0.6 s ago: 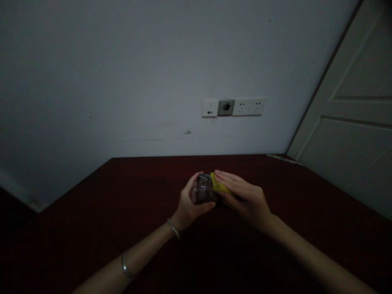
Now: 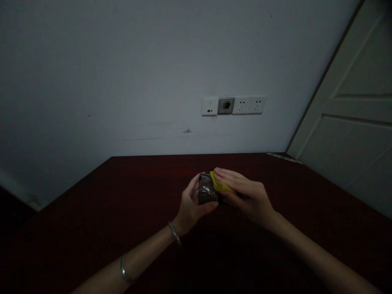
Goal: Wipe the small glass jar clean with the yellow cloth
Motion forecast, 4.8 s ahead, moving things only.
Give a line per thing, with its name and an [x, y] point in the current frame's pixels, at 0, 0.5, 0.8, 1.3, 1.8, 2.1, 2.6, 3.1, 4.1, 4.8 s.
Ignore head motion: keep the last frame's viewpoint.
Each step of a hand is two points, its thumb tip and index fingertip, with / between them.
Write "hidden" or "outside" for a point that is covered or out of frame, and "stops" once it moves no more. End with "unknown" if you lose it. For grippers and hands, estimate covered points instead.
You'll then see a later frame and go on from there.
yellow cloth: [222, 185] [220, 183] [214, 193] [218, 188] [220, 184] [211, 199] [216, 191] [229, 189] [228, 187] [224, 189]
left hand: [218, 205]/[205, 175] [221, 206]/[205, 173] [217, 202]/[201, 172] [218, 199]/[201, 171] [221, 203]/[204, 173] [220, 207]/[205, 175] [217, 202]/[204, 174] [220, 210]/[208, 175] [217, 199]/[211, 177] [220, 196]/[217, 187]
right hand: [223, 193]/[215, 179] [221, 189]/[212, 175] [220, 203]/[209, 190] [222, 198]/[213, 183] [222, 192]/[212, 177] [217, 203]/[204, 191] [221, 200]/[212, 186] [224, 187]/[216, 174] [224, 214]/[219, 165] [210, 210]/[217, 167]

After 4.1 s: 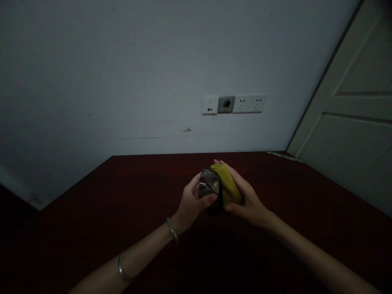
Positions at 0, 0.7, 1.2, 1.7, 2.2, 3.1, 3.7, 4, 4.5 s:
left hand: [218, 197]/[212, 176] [221, 193]/[217, 185] [225, 216]/[215, 177] [224, 215]/[213, 173] [224, 218]/[211, 172] [223, 214]/[209, 172] [223, 211]/[210, 175] stops
right hand: [225, 211]/[220, 164] [211, 207]/[217, 166] [213, 200]/[218, 164] [225, 178]/[216, 160] [226, 184]/[222, 160] [233, 193]/[222, 178] [231, 195]/[221, 180] stops

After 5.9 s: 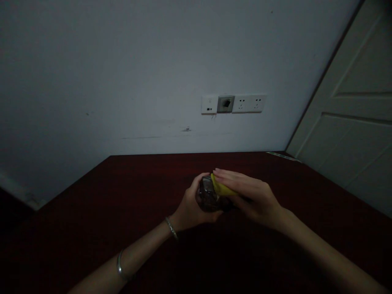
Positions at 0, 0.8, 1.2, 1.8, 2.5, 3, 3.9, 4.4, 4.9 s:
small glass jar: [208, 193] [207, 194] [212, 203] [205, 190] [208, 194] [203, 185] [205, 192] [207, 192] [203, 191]
yellow cloth: [223, 188] [220, 211] [222, 196] [231, 189] [224, 190] [216, 205] [218, 194] [218, 188] [215, 191]
left hand: [223, 216]/[210, 176] [223, 217]/[213, 176] [224, 219]/[215, 178] [220, 213]/[206, 173] [223, 219]/[211, 176] [222, 209]/[207, 173] [220, 212]/[207, 174] [220, 208]/[207, 174] [219, 209]/[207, 174]
right hand: [229, 194]/[215, 179] [230, 208]/[208, 201] [231, 199]/[210, 187] [240, 196]/[224, 180] [231, 196]/[216, 180] [228, 204]/[206, 196] [228, 198]/[211, 185] [226, 193]/[211, 180] [224, 196]/[208, 183]

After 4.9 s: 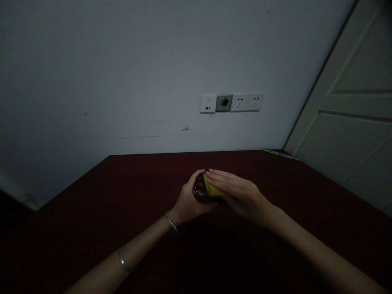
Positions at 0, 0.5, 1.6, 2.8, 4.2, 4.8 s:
small glass jar: [202, 189] [201, 180] [205, 182] [204, 182] [205, 186] [204, 188]
yellow cloth: [213, 188] [213, 195] [220, 182] [221, 180] [216, 191] [214, 195]
left hand: [217, 206]/[205, 172] [215, 197]/[203, 171] [217, 197]/[207, 174] [218, 198]/[204, 172] [222, 203]/[208, 173] [221, 204]/[209, 173]
right hand: [222, 192]/[206, 180] [222, 199]/[206, 187] [224, 187]/[215, 175] [228, 186]/[214, 173] [229, 193]/[209, 183] [225, 196]/[207, 188]

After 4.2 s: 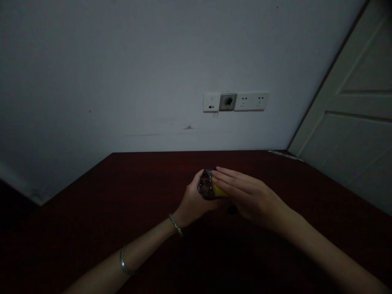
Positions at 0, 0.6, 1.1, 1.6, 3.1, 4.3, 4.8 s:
small glass jar: [207, 185] [206, 187] [206, 188] [205, 186] [207, 191] [213, 192] [218, 196]
yellow cloth: [219, 190] [216, 194] [217, 193] [218, 198] [222, 194] [227, 193] [231, 200]
left hand: [223, 203]/[210, 172] [223, 204]/[211, 172] [223, 206]/[211, 172] [223, 205]/[212, 172] [225, 213]/[214, 175] [225, 200]/[219, 189] [229, 201]/[224, 195]
right hand: [232, 192]/[212, 182] [227, 196]/[209, 187] [229, 194]/[209, 184] [228, 199]/[207, 192] [229, 199]/[214, 184] [215, 214]/[217, 170] [218, 216]/[217, 170]

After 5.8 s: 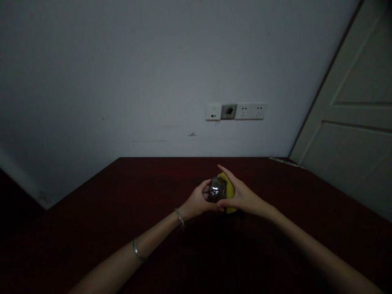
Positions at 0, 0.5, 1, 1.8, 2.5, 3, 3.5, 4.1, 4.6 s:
small glass jar: [217, 189] [213, 186] [212, 184] [211, 183] [211, 183] [209, 180] [210, 181] [211, 181] [212, 183]
yellow cloth: [230, 190] [237, 188] [235, 181] [223, 177] [224, 176] [222, 180] [223, 178] [223, 177] [225, 175]
left hand: [224, 213]/[218, 182] [223, 206]/[215, 177] [221, 203]/[209, 172] [221, 201]/[210, 171] [221, 200]/[210, 170] [220, 196]/[210, 170] [221, 198]/[210, 169] [221, 199]/[210, 169] [223, 202]/[212, 171]
right hand: [217, 204]/[218, 166] [226, 175]/[224, 161] [227, 175]/[222, 164] [228, 180]/[216, 168] [229, 180]/[216, 169] [227, 185]/[214, 173] [230, 182]/[215, 171] [230, 181]/[216, 170] [230, 179]/[217, 168]

